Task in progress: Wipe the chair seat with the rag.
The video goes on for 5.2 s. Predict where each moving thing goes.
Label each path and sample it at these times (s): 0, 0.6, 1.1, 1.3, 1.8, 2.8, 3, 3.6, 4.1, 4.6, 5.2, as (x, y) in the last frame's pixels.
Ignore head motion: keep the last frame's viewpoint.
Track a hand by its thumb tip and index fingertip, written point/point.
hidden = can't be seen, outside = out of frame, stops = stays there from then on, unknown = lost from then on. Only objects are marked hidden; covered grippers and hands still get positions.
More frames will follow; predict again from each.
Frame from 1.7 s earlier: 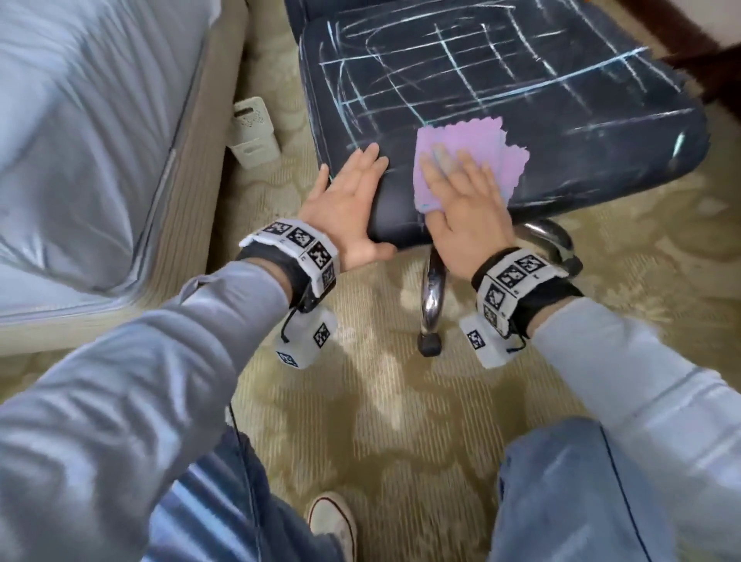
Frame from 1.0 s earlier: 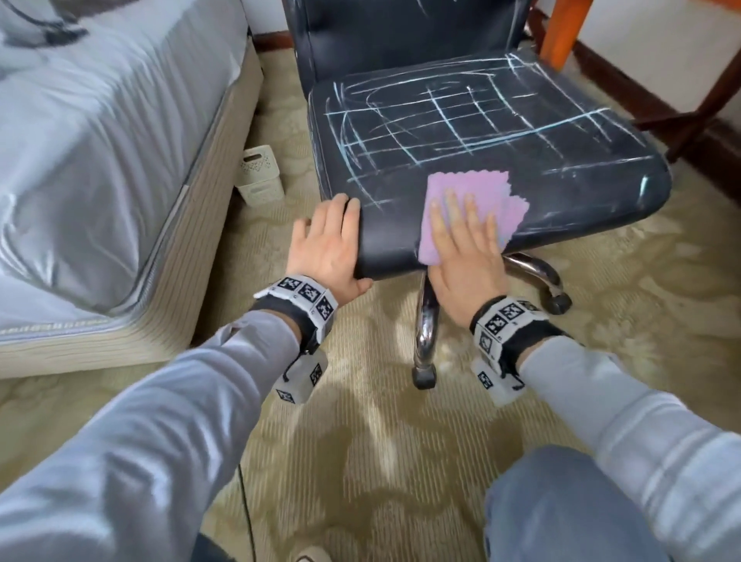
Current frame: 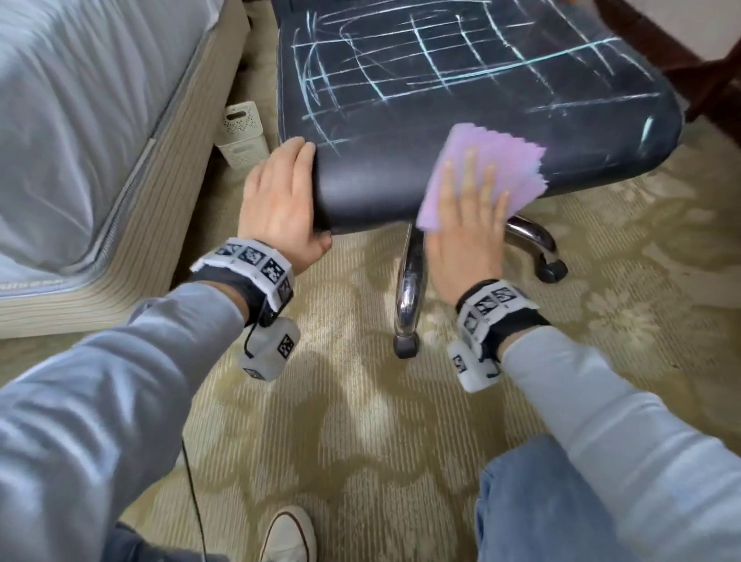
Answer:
pink-purple rag: (483, 174) (436, 185) (476, 160) (525, 146) (585, 146) (647, 155) (557, 156) (606, 149) (624, 136) (638, 136) (612, 138)
left hand: (328, 240)/(310, 149) (359, 278)/(369, 187) (354, 276)/(376, 189) (366, 307)/(401, 227) (366, 264)/(386, 184) (429, 260)/(437, 174) (434, 261)/(436, 173) (442, 261)/(451, 165) (438, 256)/(452, 166) (416, 262)/(438, 165) (383, 160)/(386, 196)
right hand: (434, 231)/(448, 166) (413, 249)/(400, 183) (452, 221)/(441, 157) (482, 202)/(485, 137) (526, 205)/(553, 138) (579, 198)/(618, 136) (510, 213)/(518, 141) (558, 199)/(571, 130) (571, 185)/(589, 116) (573, 181)/(591, 113) (557, 185)/(566, 117)

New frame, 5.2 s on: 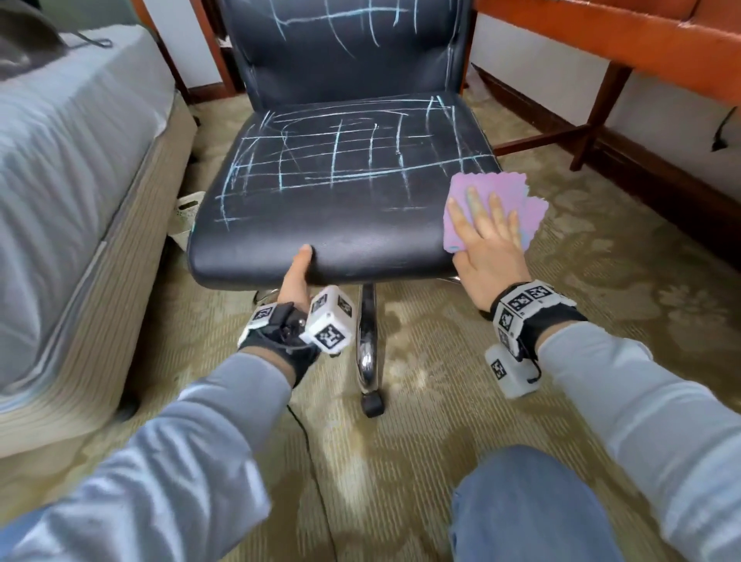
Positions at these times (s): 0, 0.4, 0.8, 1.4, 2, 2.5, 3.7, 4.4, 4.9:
pink-purple rag: (492, 211) (485, 215) (476, 225) (443, 248) (374, 244) (340, 244) (292, 246) (364, 201) (375, 195)
black swivel office chair: (345, 172) (345, 172) (338, 172) (311, 179) (263, 193) (274, 188) stops
left hand: (317, 247)/(325, 274) (346, 233)/(368, 263) (364, 242)/(374, 273) (329, 262)/(351, 271) (213, 276)/(232, 307) (332, 335)/(277, 302) (314, 347)/(265, 309) (321, 335)/(294, 294) (310, 336)/(284, 296)
right hand: (462, 249)/(455, 199) (455, 258)/(447, 206) (448, 271)/(437, 216) (415, 301)/(400, 238) (366, 287)/(335, 245) (339, 285)/(304, 257) (278, 278)/(269, 271) (356, 226)/(331, 214) (371, 216)/(345, 207)

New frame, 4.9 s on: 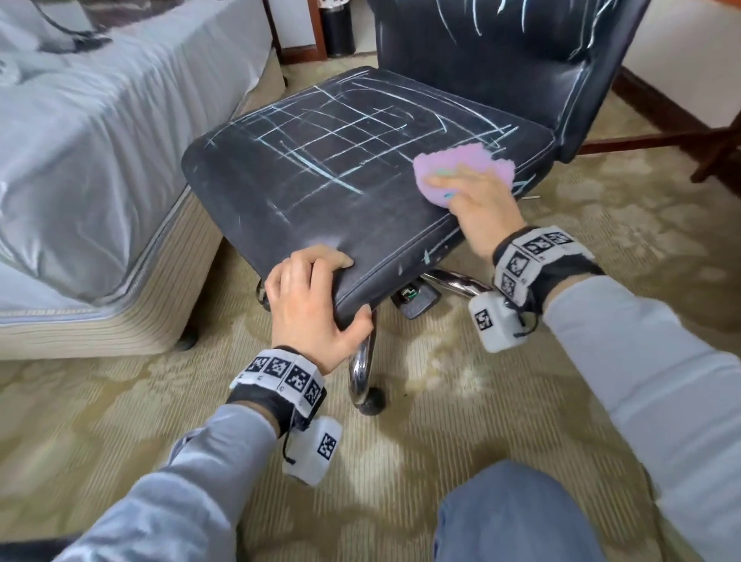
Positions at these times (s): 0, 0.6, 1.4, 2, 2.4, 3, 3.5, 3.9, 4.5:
pink-purple rag: (462, 174) (443, 214) (372, 256) (394, 245) (412, 240) (440, 222) (442, 221) (359, 241) (357, 244)
left hand: (366, 311)/(348, 265) (322, 309)/(305, 259) (314, 310)/(292, 258) (313, 314)/(290, 261) (316, 306)/(290, 260) (300, 302)/(291, 250) (294, 289)/(299, 235) (320, 272)/(303, 248) (310, 281)/(297, 242)
right hand: (453, 196)/(425, 183) (424, 265)/(421, 207) (357, 278)/(355, 250) (380, 267)/(377, 240) (398, 260)/(398, 231) (435, 248)/(422, 207) (434, 250)/(419, 204) (346, 281)/(324, 236) (352, 279)/(330, 236)

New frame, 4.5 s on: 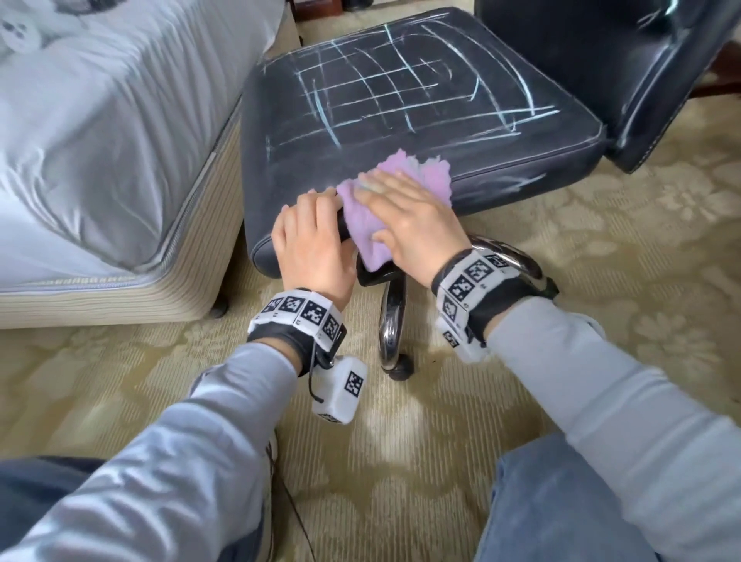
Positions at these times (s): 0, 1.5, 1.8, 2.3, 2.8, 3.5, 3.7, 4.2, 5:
pink-purple rag: (394, 205) (515, 171) (429, 189) (439, 188) (561, 194) (430, 232) (531, 208) (493, 219) (456, 220)
left hand: (347, 244)/(332, 203) (348, 244)/(328, 200) (377, 234)/(363, 188) (376, 238)/(366, 192) (387, 233)/(373, 177) (396, 228)/(392, 177) (394, 230)/(394, 177) (392, 232)/(395, 180) (403, 229)/(405, 179)
right hand: (388, 242)/(367, 197) (488, 205)/(481, 153) (422, 224)/(399, 178) (420, 221)/(408, 176) (568, 186)/(586, 165) (438, 213)/(450, 201) (549, 180)/(568, 173) (516, 189)/(525, 182) (474, 198)/(480, 177)

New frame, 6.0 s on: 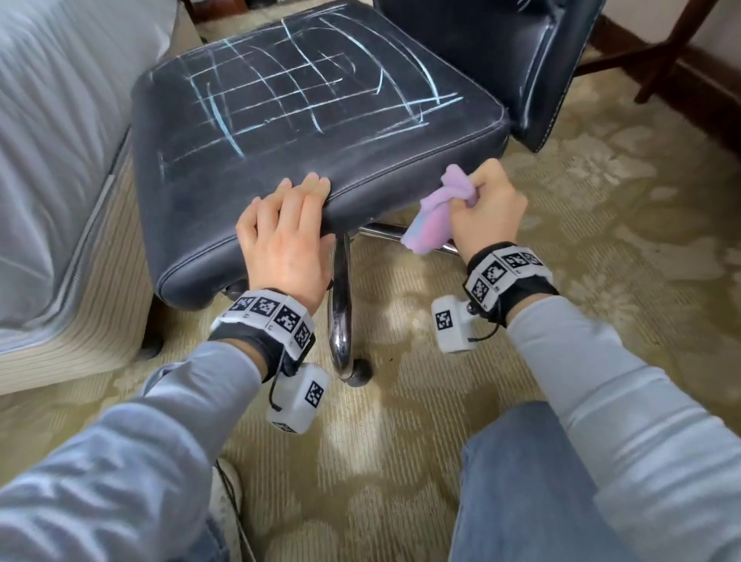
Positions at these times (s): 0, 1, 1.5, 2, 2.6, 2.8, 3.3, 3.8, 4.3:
pink-purple rag: (439, 211) (396, 144) (402, 135) (393, 135) (400, 125) (381, 135) (368, 128) (337, 133) (399, 116)
left hand: (320, 240)/(316, 185) (335, 269)/(313, 184) (340, 272)/(320, 188) (337, 273)/(316, 187) (361, 271)/(325, 185) (337, 268)/(322, 179) (320, 275)/(297, 200) (333, 274)/(301, 204) (382, 257)/(360, 160)
right hand: (469, 193)/(467, 191) (369, 166)/(353, 160) (386, 153)/(374, 151) (369, 157)/(358, 159) (375, 147)/(365, 131) (380, 147)/(353, 132) (356, 149)/(337, 143) (340, 161)/(319, 161) (383, 134)/(366, 138)

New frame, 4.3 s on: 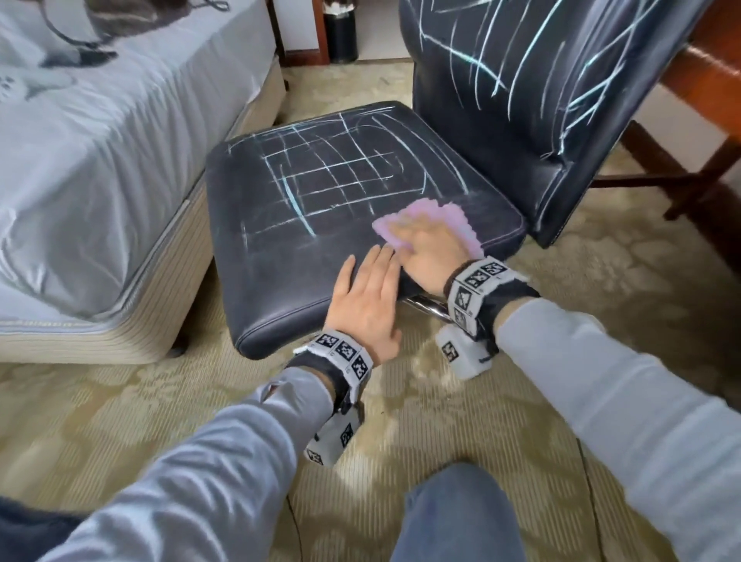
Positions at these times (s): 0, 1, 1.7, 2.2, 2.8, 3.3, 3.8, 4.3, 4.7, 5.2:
pink-purple rag: (428, 228) (438, 218) (431, 199) (444, 199) (456, 194) (436, 213) (439, 221) (412, 213) (403, 206) (391, 198)
black swivel office chair: (353, 197) (353, 197) (338, 190) stops
left hand: (391, 334)/(390, 255) (407, 329)/(395, 261) (427, 320)/(436, 237) (415, 328)/(428, 241) (408, 327)/(425, 242) (409, 324)/(426, 242) (435, 239)/(423, 214) (378, 202)/(388, 194) (368, 202)/(379, 190) (362, 169)/(384, 166)
right hand: (413, 240)/(399, 237) (435, 245)/(419, 230) (426, 206)/(409, 212) (420, 208)/(439, 211) (450, 195)/(434, 205) (434, 189)/(423, 179) (446, 220)/(457, 213) (444, 207)/(431, 155) (419, 201)/(430, 165) (427, 186)/(419, 174)

